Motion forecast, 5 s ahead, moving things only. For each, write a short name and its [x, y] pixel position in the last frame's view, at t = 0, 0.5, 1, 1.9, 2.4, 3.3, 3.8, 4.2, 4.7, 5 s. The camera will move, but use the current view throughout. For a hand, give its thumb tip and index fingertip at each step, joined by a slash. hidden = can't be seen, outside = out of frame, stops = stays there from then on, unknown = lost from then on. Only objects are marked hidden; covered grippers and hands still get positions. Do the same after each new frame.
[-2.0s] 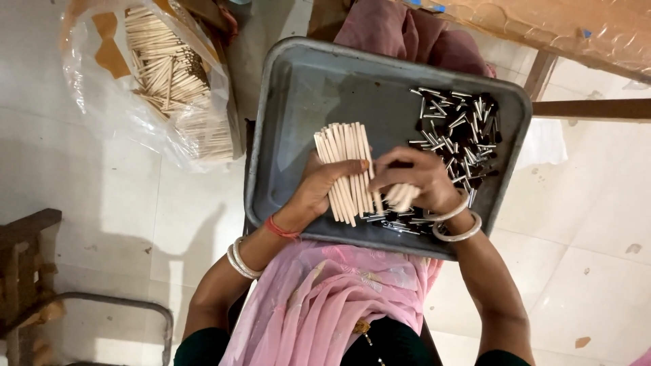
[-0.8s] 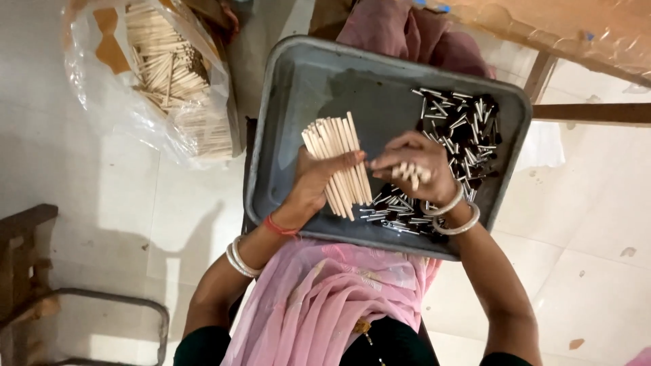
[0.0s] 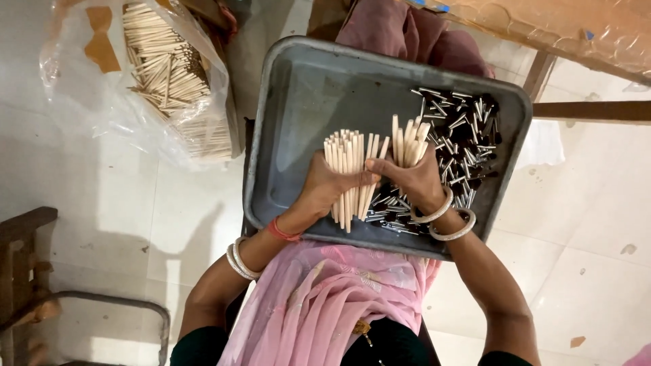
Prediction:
flat bunch of wooden sticks: [351, 177] [337, 166] [337, 168] [351, 182] [340, 172] [346, 190] [339, 184] [345, 185] [333, 170] [333, 169]
round bundle of wooden sticks: [409, 145] [411, 145] [387, 187] [408, 147] [410, 153] [427, 136] [419, 141] [390, 150] [409, 148] [388, 192]
left hand: [375, 175]/[371, 156] [351, 156]/[356, 139] [355, 155]/[356, 142] [373, 178]/[374, 164] [359, 161]/[364, 149] [368, 198]/[368, 185] [366, 183]/[365, 173] [371, 188]/[367, 180] [350, 165]/[356, 151] [355, 165]/[353, 152]
right hand: [368, 163]/[380, 158] [392, 140]/[402, 136] [370, 191]/[360, 177] [373, 167]/[385, 144] [382, 152]/[389, 147] [389, 147]/[396, 141] [380, 157]/[387, 150] [364, 170]/[371, 151] [385, 151]/[391, 144] [368, 193]/[361, 177]

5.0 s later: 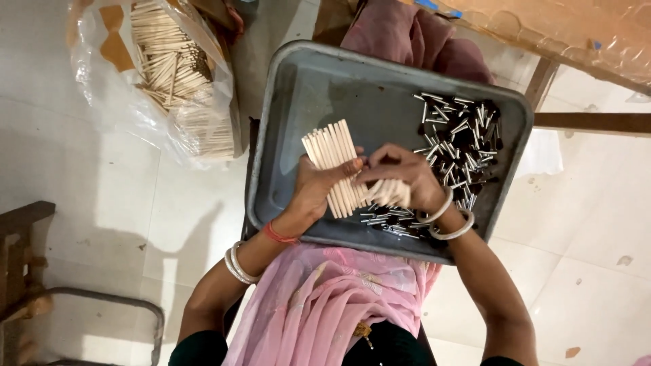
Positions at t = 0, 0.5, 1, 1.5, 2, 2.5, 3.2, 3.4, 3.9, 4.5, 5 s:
flat bunch of wooden sticks: [335, 167] [341, 173] [347, 181] [338, 171] [332, 168] [330, 172] [350, 207] [346, 183] [338, 178] [333, 169] [334, 172]
round bundle of wooden sticks: [390, 190] [423, 144] [401, 149] [430, 147] [465, 164] [410, 120] [387, 135] [395, 110] [397, 143] [394, 193] [431, 167]
left hand: [357, 163]/[355, 149] [357, 166]/[365, 152] [371, 181]/[369, 171] [351, 161]/[357, 147] [346, 156]/[351, 143] [340, 157]/[347, 144] [363, 204]/[371, 192] [364, 188]/[368, 175] [362, 178]/[359, 167] [347, 160]/[352, 150] [350, 162]/[356, 151]
right hand: [369, 191]/[363, 175] [390, 152]/[400, 143] [371, 166]/[376, 150] [396, 150]/[408, 136] [408, 145]/[426, 134] [391, 140]/[403, 133] [366, 144]/[367, 129] [370, 128]/[373, 116] [367, 164]/[374, 148] [370, 182]/[368, 170] [381, 172]/[393, 161]

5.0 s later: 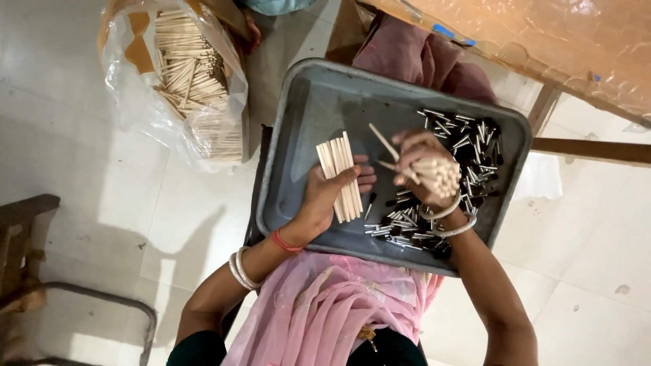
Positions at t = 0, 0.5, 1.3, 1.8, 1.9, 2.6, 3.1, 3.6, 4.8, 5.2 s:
flat bunch of wooden sticks: [340, 177] [348, 182] [341, 174] [339, 177] [340, 179] [348, 193] [340, 172] [344, 177] [345, 172] [351, 167]
round bundle of wooden sticks: [432, 175] [415, 139] [404, 191] [422, 150] [405, 150] [407, 125] [394, 194] [410, 195] [399, 163] [374, 197]
left hand: [355, 168]/[361, 157] [366, 180]/[368, 168] [355, 164]/[359, 153] [351, 163]/[357, 158] [349, 163]/[357, 155] [363, 183]/[373, 182] [343, 157]/[354, 151] [350, 164]/[361, 160] [339, 153]/[356, 154] [350, 168]/[366, 166]
right hand: [384, 178]/[396, 168] [374, 155]/[383, 137] [380, 177]/[380, 167] [383, 164]/[393, 158] [377, 161]/[384, 156] [373, 145]/[380, 127] [378, 190]/[373, 174] [372, 186]/[373, 180] [379, 163]/[385, 147] [358, 195]/[355, 190]

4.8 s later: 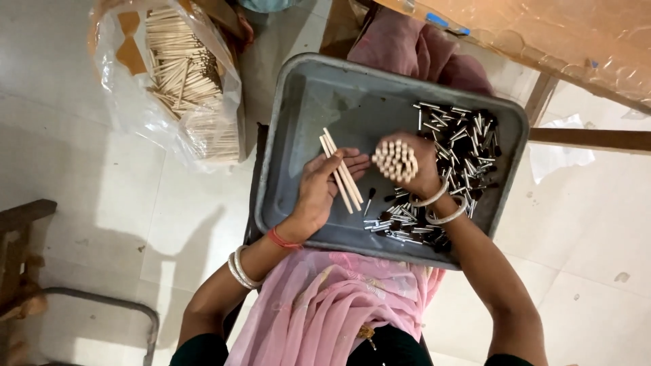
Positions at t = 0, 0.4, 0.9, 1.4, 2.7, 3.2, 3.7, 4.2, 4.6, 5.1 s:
round bundle of wooden sticks: [396, 161] [370, 196] [380, 201] [358, 179] outside outside outside outside outside outside
left hand: [334, 152]/[352, 152] [347, 167]/[363, 164] [339, 158]/[358, 145] [381, 196]/[360, 144] outside outside unknown
right hand: [375, 161]/[381, 145] [354, 194]/[351, 189] [361, 187]/[359, 180] [351, 175]/[354, 154] outside outside outside outside unknown

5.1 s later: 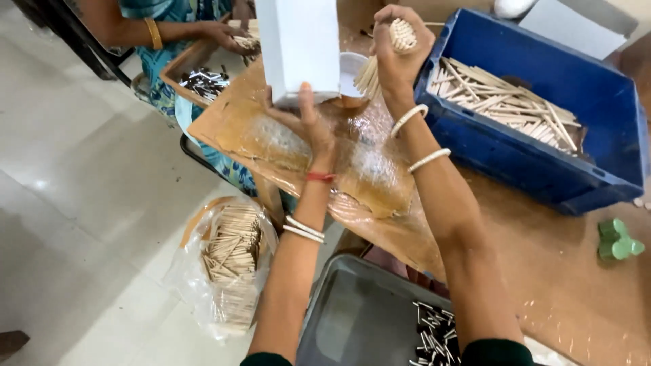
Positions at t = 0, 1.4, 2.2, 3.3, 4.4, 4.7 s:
round bundle of wooden sticks: [384, 56] [391, 141] [352, 361] [349, 354] [361, 365] [349, 342]
white box: [298, 49] [354, 94] hidden hidden hidden hidden
small paintbrush: hidden hidden hidden [407, 360] [389, 363] [359, 321]
left hand: [310, 86]/[269, 85] [348, 84]/[288, 61] [347, 365]/outside outside/[360, 361] outside/[362, 356] [338, 352]/[345, 335]
right hand: [380, 22]/[379, 17] [378, 115]/[379, 109] outside [414, 361]/[414, 355] [401, 357]/[396, 354] [417, 314]/[423, 297]

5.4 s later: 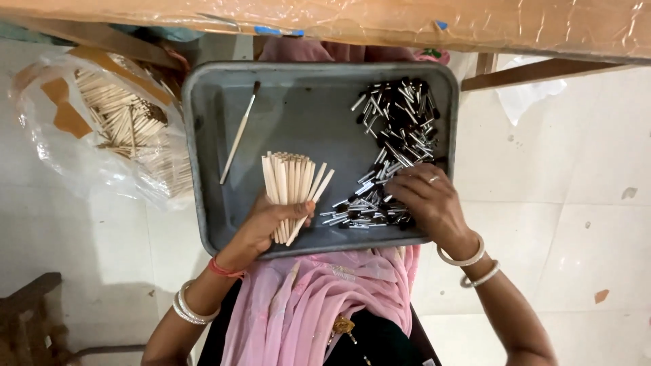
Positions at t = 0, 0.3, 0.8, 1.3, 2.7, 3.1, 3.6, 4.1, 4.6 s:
round bundle of wooden sticks: [290, 193] [292, 196] [297, 200] [301, 203] [274, 191] [275, 194] [277, 204] [289, 211] [298, 210]
small paintbrush: hidden hidden [318, 214] [313, 181] [240, 147] stops
small paintbrush: hidden hidden hidden hidden [283, 171] [249, 150] stops
small paintbrush: hidden hidden hidden hidden hidden hidden [312, 207] [314, 185] [255, 162]
left hand: [312, 205]/[307, 193] [314, 209]/[310, 198] [317, 220]/[317, 204] [285, 217]/[289, 193] [272, 202]/[265, 181] [295, 208]/[294, 197] [299, 219]/[300, 211] [278, 223]/[282, 198] [311, 222]/[314, 215]
right hand: [401, 193]/[389, 185] [399, 183]/[384, 171] [374, 180]/[359, 174] [345, 170]/[337, 165] [333, 157]/[327, 132] [330, 145]/[327, 129] [351, 167]/[336, 162] [327, 182]/[312, 176] [398, 164]/[389, 157]

